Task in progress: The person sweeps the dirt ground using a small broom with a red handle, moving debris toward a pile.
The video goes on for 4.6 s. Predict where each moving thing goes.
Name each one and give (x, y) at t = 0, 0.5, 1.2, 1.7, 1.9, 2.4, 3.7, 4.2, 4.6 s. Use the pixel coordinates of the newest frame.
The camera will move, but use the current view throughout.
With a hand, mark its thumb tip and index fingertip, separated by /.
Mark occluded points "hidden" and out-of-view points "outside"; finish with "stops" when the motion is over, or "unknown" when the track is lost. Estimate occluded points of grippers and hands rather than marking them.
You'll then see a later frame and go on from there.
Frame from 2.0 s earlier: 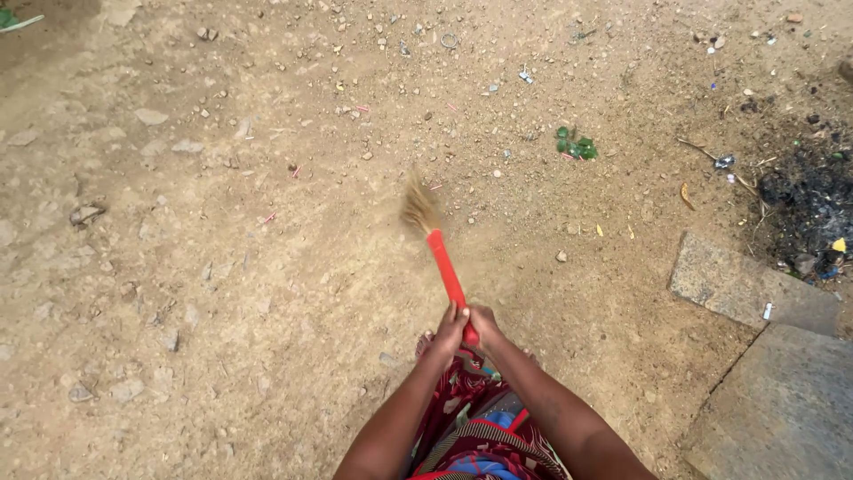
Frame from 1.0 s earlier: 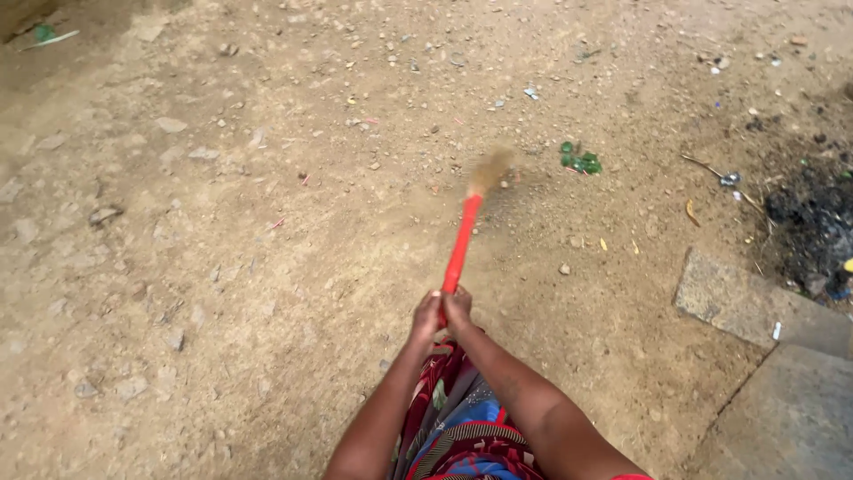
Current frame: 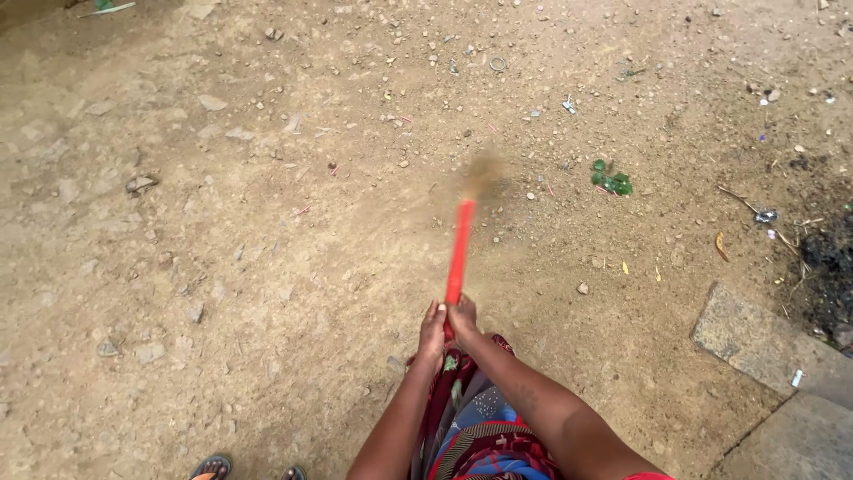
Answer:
small broom with red handle: (464, 229) (365, 266) (311, 229) (348, 192) (301, 201) (409, 184) (355, 123) (456, 159) (425, 173)
left hand: (441, 304)/(435, 298) (393, 294)/(406, 293) (352, 270)/(354, 267) (329, 269)/(338, 263) (337, 255)/(333, 251) (350, 248)/(352, 237) (373, 198)/(365, 189) (412, 192)/(417, 184) (429, 235)/(423, 227)
right hand: (447, 296)/(448, 296) (394, 301)/(391, 307) (358, 270)/(352, 270) (341, 268)/(341, 265) (336, 246)/(331, 244) (359, 241)/(364, 243) (369, 189)/(369, 179) (421, 188)/(421, 190) (426, 231)/(426, 227)

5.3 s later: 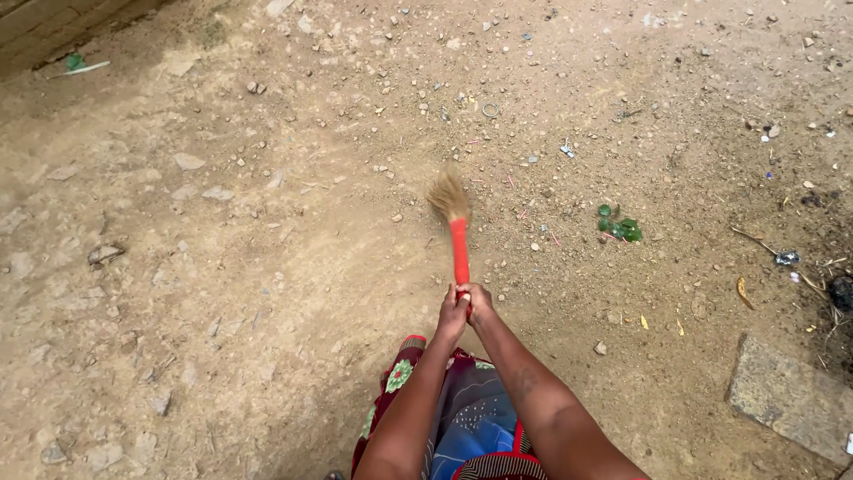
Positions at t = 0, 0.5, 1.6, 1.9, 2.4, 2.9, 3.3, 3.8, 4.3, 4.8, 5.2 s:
small broom with red handle: (458, 237) (485, 229) (472, 195) (509, 196) (453, 189) (486, 184) (522, 184) (547, 244) (549, 262) (530, 282) (538, 216)
sprig of green leaves: (617, 225) (617, 225) (617, 225) (617, 225) (617, 225) (617, 225) (617, 225) (631, 228) (670, 224) stops
left hand: (468, 290)/(453, 274) (479, 293)/(477, 278) (451, 224)/(454, 220) (454, 242)/(456, 232) (459, 238)/(449, 223) (480, 231)/(478, 216) (476, 247)/(477, 235) (482, 280)/(483, 270) (499, 309)/(501, 304) (499, 357)/(492, 339) (494, 303)/(491, 289)
right hand: (457, 282)/(456, 282) (477, 294)/(475, 282) (447, 215)/(447, 218) (458, 229)/(461, 231) (453, 227)/(452, 227) (476, 214)/(475, 215) (480, 230)/(483, 230) (489, 276)/(488, 277) (506, 298)/(504, 301) (499, 347)/(497, 347) (496, 300)/(498, 291)

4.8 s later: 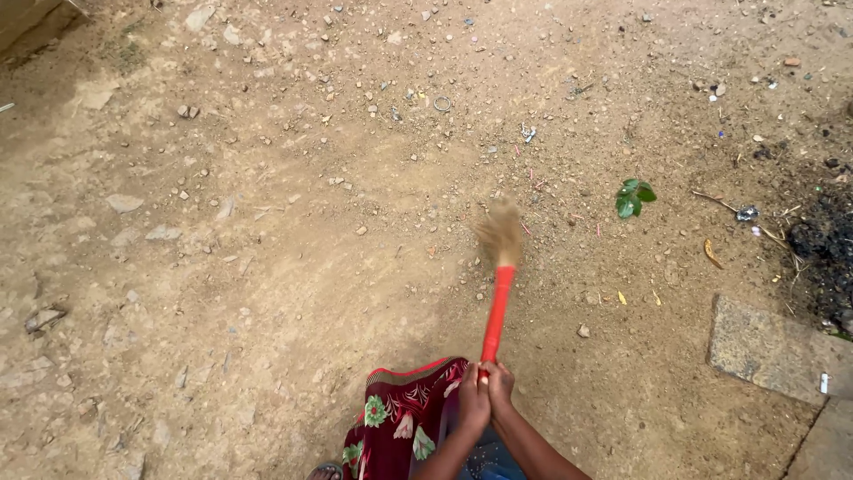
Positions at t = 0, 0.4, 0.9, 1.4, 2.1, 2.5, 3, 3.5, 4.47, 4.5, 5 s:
small broom with red handle: (503, 287) (501, 218) (393, 151) (468, 161) (399, 163) (398, 127) (452, 147) (537, 198) (550, 288) (556, 293) (577, 309)
left hand: (481, 370)/(472, 351) (468, 316)/(463, 300) (411, 194)/(402, 190) (410, 224)/(418, 213) (346, 240)/(357, 237) (395, 182)/(398, 177) (388, 200)/(391, 199) (478, 253)/(478, 246) (571, 367)/(556, 347) (572, 367)/(556, 348) (586, 400)/(578, 377)
right hand: (480, 359)/(478, 359) (470, 311)/(471, 301) (412, 193)/(408, 195) (417, 216)/(423, 214) (351, 243)/(355, 240) (397, 177)/(393, 178) (409, 205)/(412, 205) (484, 238)/(486, 240) (563, 357)/(559, 352) (565, 355)/(562, 352) (581, 389)/(574, 379)

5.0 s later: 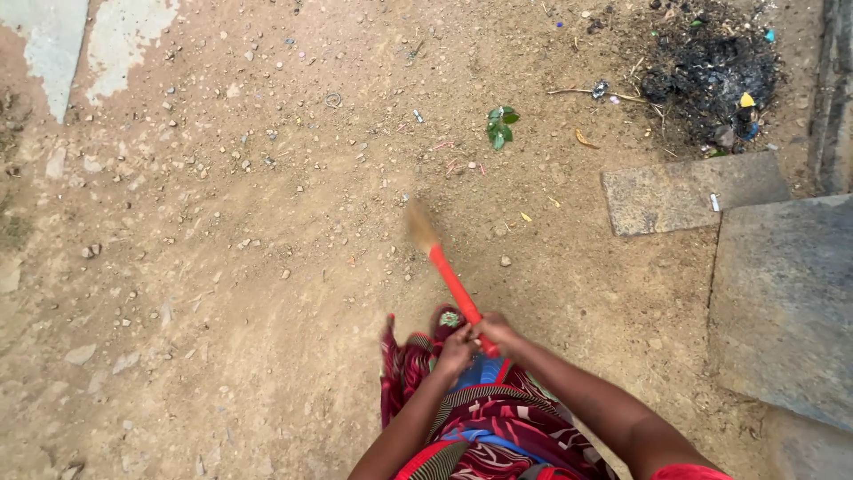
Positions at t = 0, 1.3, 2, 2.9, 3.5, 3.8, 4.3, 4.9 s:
small broom with red handle: (445, 271) (635, 247) (640, 201) (575, 195) (507, 199) (534, 154) (527, 158) (526, 186)
sprig of green leaves: (501, 127) (501, 127) (501, 127) (501, 127) (501, 127) (590, 89) (617, 73) (617, 73)
left hand: (478, 338)/(473, 321) (678, 346)/(669, 332) (705, 266)/(684, 261) (592, 260)/(589, 252) (543, 247)/(533, 234) (514, 248)/(515, 235) (529, 222)/(527, 208) (563, 254)/(547, 235)
right hand: (470, 332)/(464, 326) (675, 327)/(662, 306) (684, 256)/(673, 252) (581, 264)/(578, 265) (530, 246)/(524, 237) (512, 239)/(511, 235) (512, 211)/(512, 213) (545, 245)/(542, 245)

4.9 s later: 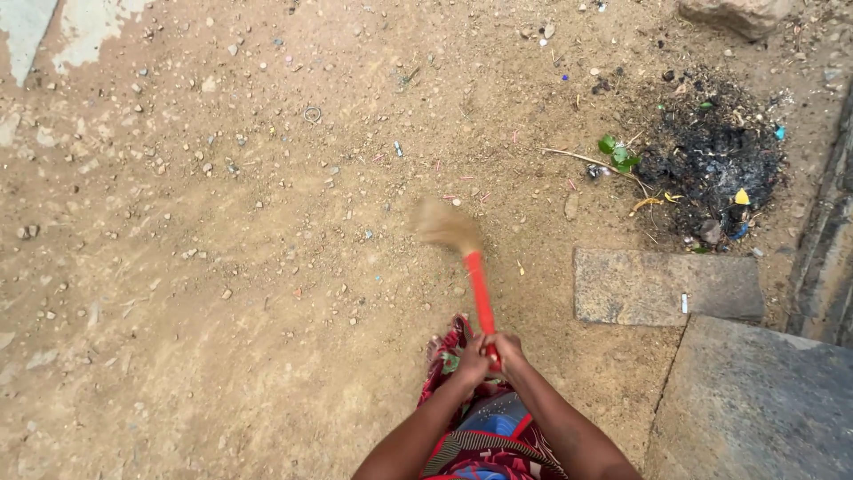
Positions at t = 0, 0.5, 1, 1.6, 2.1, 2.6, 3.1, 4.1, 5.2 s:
small broom with red handle: (475, 269) (376, 222) (453, 192) (324, 151) (379, 123) (467, 133) (486, 160) (562, 200) (668, 160)
white and blue wrapper scrap: (397, 148) (397, 148) (480, 121) (496, 116) stops
left hand: (495, 355)/(486, 328) (395, 317)/(390, 306) (372, 272)/(377, 262) (349, 213)/(354, 206) (332, 216)/(337, 204) (437, 193)/(444, 183) (461, 260)/(458, 248) (528, 305)/(523, 295) (655, 233)/(652, 217)
right hand: (480, 340)/(478, 339) (393, 304)/(391, 294) (392, 254)/(393, 251) (333, 200)/(335, 203) (335, 207)/(340, 203) (442, 177)/(443, 179) (463, 222)/(459, 230) (556, 257)/(554, 256) (666, 238)/(666, 227)

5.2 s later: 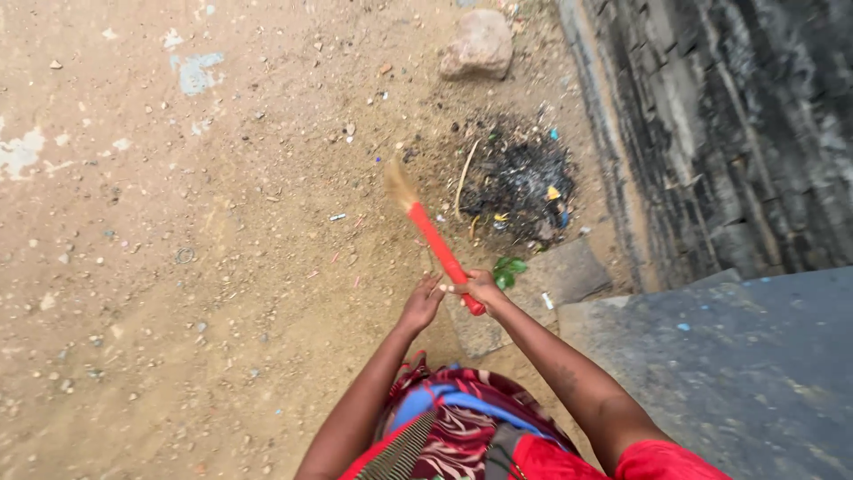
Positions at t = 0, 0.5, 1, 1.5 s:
small broom with red handle: (425, 227) (450, 248) (469, 339) (593, 431)
left hand: (442, 288)/(440, 273) (467, 313)/(464, 294) (477, 437)/(476, 407) outside
right hand: (452, 288)/(455, 276) (469, 316)/(468, 307) (488, 423)/(489, 401) outside

